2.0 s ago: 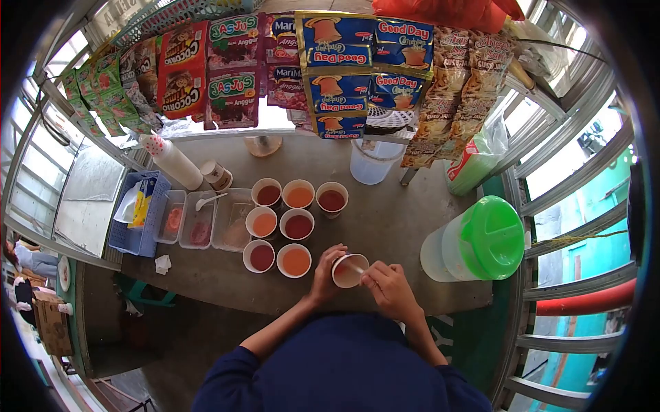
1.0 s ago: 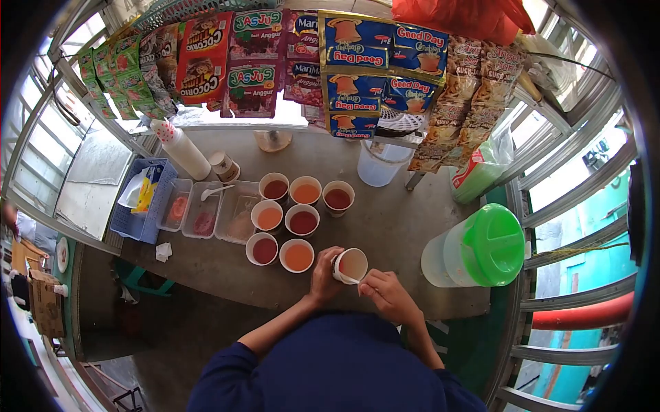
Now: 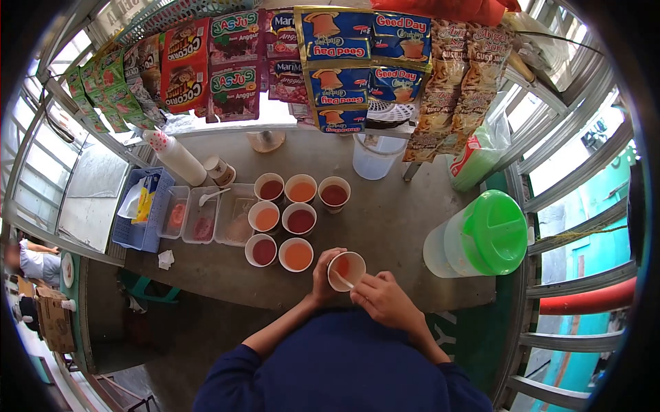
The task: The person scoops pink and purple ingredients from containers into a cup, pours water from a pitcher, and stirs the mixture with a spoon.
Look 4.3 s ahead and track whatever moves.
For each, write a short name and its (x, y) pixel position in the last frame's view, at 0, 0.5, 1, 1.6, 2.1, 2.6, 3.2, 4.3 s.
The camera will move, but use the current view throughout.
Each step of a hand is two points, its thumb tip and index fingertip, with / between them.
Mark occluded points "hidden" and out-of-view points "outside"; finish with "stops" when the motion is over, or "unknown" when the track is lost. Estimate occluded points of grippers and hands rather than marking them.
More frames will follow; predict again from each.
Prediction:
white plastic spoon: (345, 281) (355, 276) (355, 278) (358, 274) stops
right hand: (357, 291)/(359, 289) (362, 283)/(366, 284) (365, 281)/(365, 284) (365, 278)/(367, 281) stops

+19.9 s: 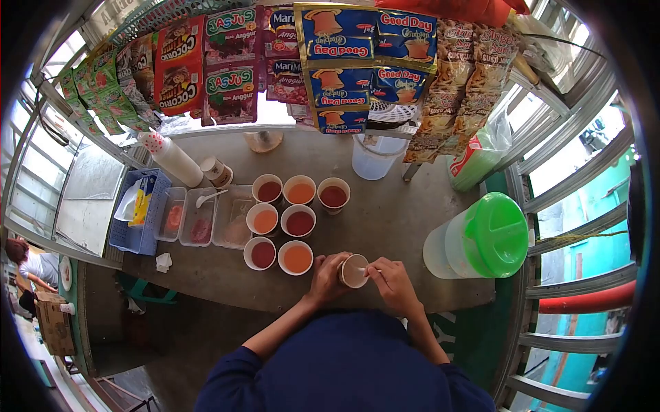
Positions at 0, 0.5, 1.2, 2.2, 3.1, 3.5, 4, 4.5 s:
right hand: (371, 271)/(366, 277) (375, 269)/(371, 274) (377, 268)/(374, 273) (375, 274)/(373, 282) (380, 273)/(377, 280) stops

